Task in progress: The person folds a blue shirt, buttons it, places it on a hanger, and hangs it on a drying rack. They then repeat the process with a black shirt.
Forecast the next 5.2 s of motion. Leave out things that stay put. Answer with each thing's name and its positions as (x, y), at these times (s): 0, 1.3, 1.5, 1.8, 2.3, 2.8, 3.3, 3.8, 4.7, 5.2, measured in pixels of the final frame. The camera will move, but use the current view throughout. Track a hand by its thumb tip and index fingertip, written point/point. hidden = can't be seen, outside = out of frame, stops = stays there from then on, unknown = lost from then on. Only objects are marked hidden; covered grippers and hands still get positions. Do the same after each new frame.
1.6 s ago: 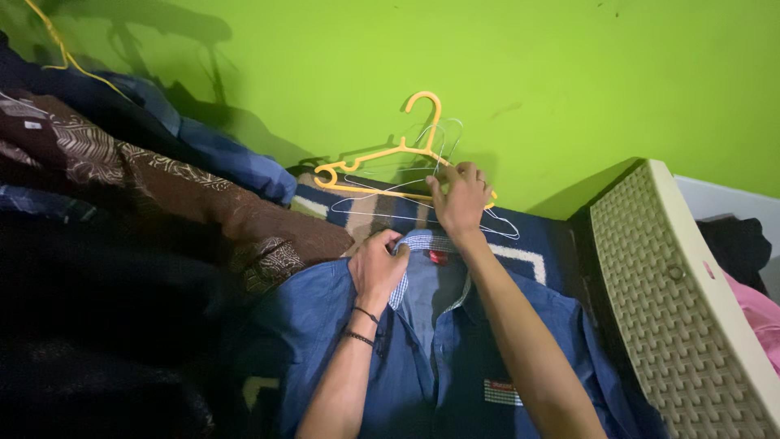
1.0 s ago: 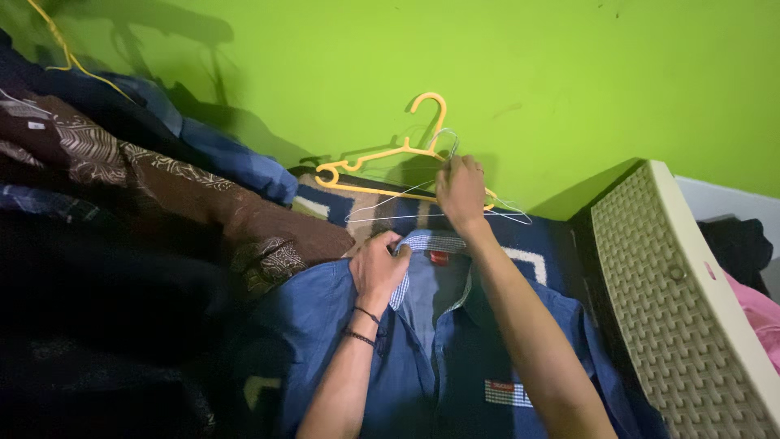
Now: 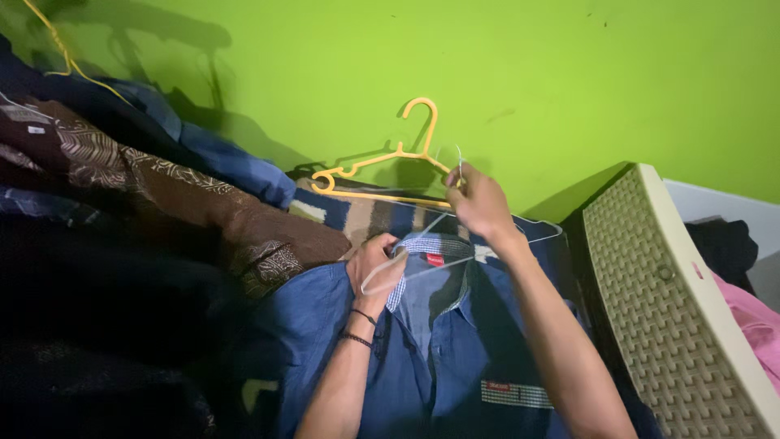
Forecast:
blue denim button-up shirt: (429, 363) (426, 372) (426, 372) (426, 372) (427, 390) outside outside outside outside outside
thin wire hanger: (461, 232) (448, 281) (454, 279) (495, 285) (553, 318) (476, 322) (474, 338) (479, 348) (464, 305) (458, 312)
left hand: (404, 249)/(398, 246) (383, 236)/(380, 214) (386, 234)/(377, 210) (397, 234)/(389, 218) (388, 277)/(382, 270) (443, 319)/(433, 314) outside/(482, 425) (434, 378)/(420, 363) (397, 313)/(388, 303) (395, 309)/(391, 296)
right hand: (451, 191)/(450, 184) (435, 244)/(419, 251) (464, 243)/(445, 243) (515, 259)/(498, 252) (570, 286)/(557, 286) (505, 306)/(497, 299) (461, 341)/(469, 327) (485, 352)/(495, 341) (533, 338)/(535, 332) (602, 324)/(608, 319)

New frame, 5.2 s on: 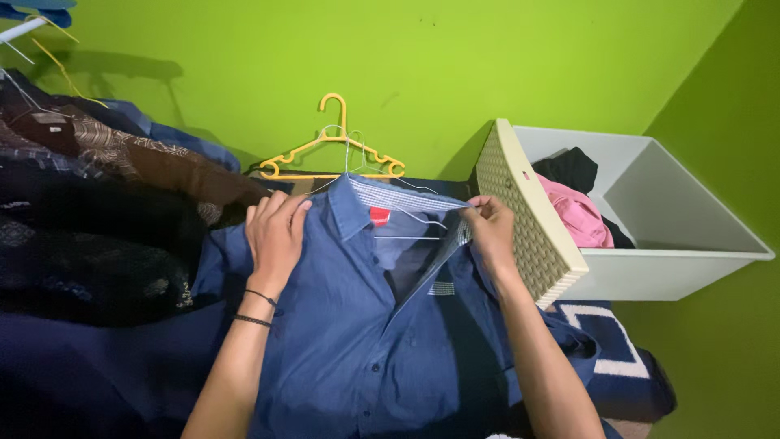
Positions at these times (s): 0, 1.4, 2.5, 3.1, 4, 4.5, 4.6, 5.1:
blue denim button-up shirt: (378, 323) (385, 298) (379, 328) stops
thin wire hanger: (353, 207) (381, 208) (375, 219) stops
left hand: (308, 204)/(306, 200) (325, 207)/(320, 203) (362, 269)/(359, 266) (373, 255)/(376, 257) stops
right hand: (463, 210)/(467, 206) (381, 157)/(380, 161) (386, 274)/(397, 268) (384, 256)/(381, 263) (382, 257)/(384, 256) (384, 262)/(381, 260) (383, 262)/(383, 259) (379, 266)/(381, 260)

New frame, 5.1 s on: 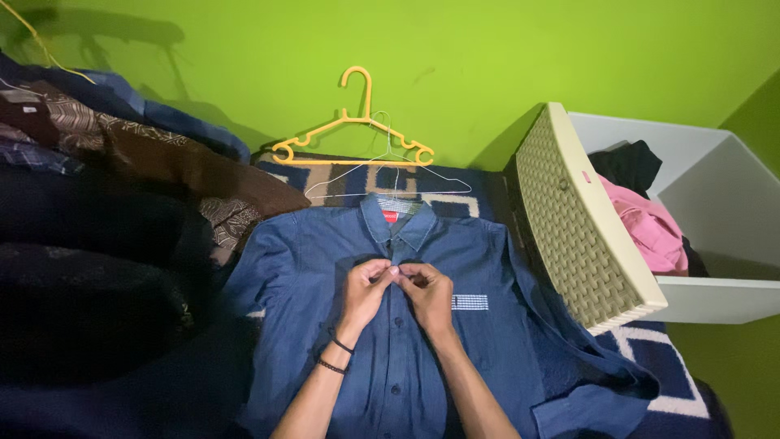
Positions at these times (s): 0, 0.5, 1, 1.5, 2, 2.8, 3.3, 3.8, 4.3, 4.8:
blue denim button-up shirt: (396, 337) (397, 339) (395, 339) (397, 336) (397, 322) stops
left hand: (396, 268)/(398, 267) (397, 273)/(395, 270) (393, 272)/(387, 269) (387, 243)/(392, 232) (381, 246)/(385, 235) (391, 235)/(392, 229) (389, 233)/(396, 223) (392, 236)/(395, 233) stops
right hand: (398, 277)/(401, 269) (403, 273)/(402, 275) (405, 273)/(402, 274) (406, 236)/(402, 219) (400, 249)/(402, 238) (401, 240)/(404, 231) (403, 238)/(406, 230) (397, 247)/(397, 237) (396, 244)/(398, 233) (400, 240)/(402, 232)

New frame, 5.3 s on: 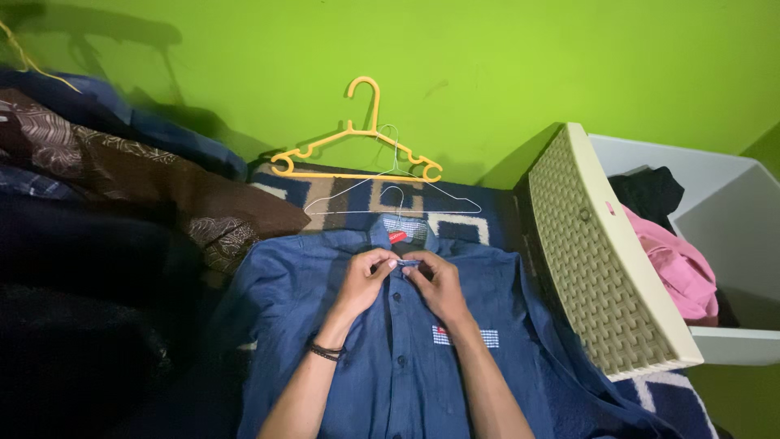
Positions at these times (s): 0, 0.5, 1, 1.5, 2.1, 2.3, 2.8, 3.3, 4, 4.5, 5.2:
blue denim button-up shirt: (400, 355) (399, 355) (398, 355) (395, 351) (395, 355) (394, 373) outside outside outside outside outside
thin wire hanger: (399, 237) (399, 237) (399, 237) (399, 237) (424, 240) (439, 250) (474, 270) (488, 265) (544, 236) (430, 202) (255, 2)
left hand: (394, 262)/(398, 260) (404, 272)/(398, 264) (385, 256)/(376, 243) (341, 246)/(339, 232) (363, 242)/(363, 233) (372, 249)/(370, 238) (381, 294)/(353, 263) (398, 313)/(367, 266) (353, 278)/(336, 248) (117, 275)/(123, 250) outside
right hand: (405, 271)/(406, 258) (409, 266)/(408, 259) (438, 250)/(445, 237) (441, 258)/(444, 252) (453, 248)/(458, 226) (469, 226)/(462, 228) (527, 220)/(509, 230) (548, 211)/(531, 213) (653, 172)/(617, 153) (609, 279)/(588, 274) (638, 177)/(621, 179)

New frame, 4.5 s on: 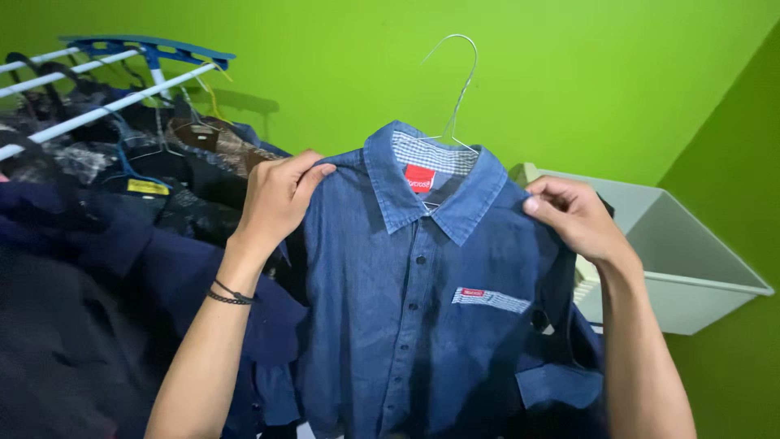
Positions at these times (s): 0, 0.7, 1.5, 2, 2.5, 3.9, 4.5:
blue denim button-up shirt: (420, 299) (369, 258) (387, 224) (368, 203) (217, 189) (147, 376) outside
thin wire hanger: (436, 165) (372, 87) (395, 43) hidden hidden (97, 235) (24, 358)
left hand: (329, 166)/(327, 162) (239, 164)/(215, 138) (350, 174)/(313, 135) (284, 154)/(249, 113) outside outside outside
right hand: (527, 200)/(521, 204) (484, 116)/(483, 120) (494, 74)/(492, 83) (511, 29)/(509, 36) unknown

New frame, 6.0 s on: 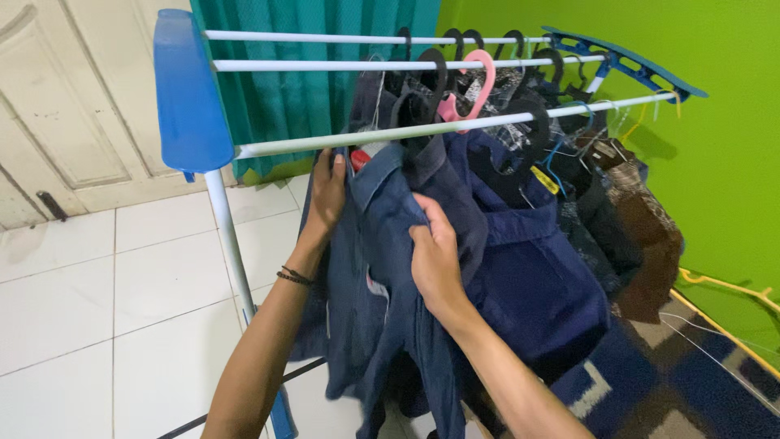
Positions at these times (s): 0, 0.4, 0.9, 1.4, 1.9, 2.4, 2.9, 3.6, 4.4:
blue denim button-up shirt: (372, 280) (371, 251) (351, 248) (350, 261) (344, 265) (349, 252) (351, 249) (351, 267) (363, 265)
thin wire hanger: (369, 144) (377, 99) (364, 93) (354, 114) (352, 120) stops
left hand: (339, 158)/(329, 144) (369, 187)/(348, 157) (375, 183)/(371, 154) (373, 186)/(374, 164) (371, 203)/(365, 177) (390, 255)/(374, 232) (388, 280)/(370, 256) (405, 305)/(396, 292) (441, 376)/(431, 361)
right hand: (414, 231)/(402, 199) (413, 194)/(406, 161) (397, 167)/(396, 142) (388, 196)/(383, 169) (377, 213)/(380, 190) (390, 269)/(399, 251) (396, 287)/(401, 278) (414, 281)/(410, 276) (420, 320)/(429, 303)

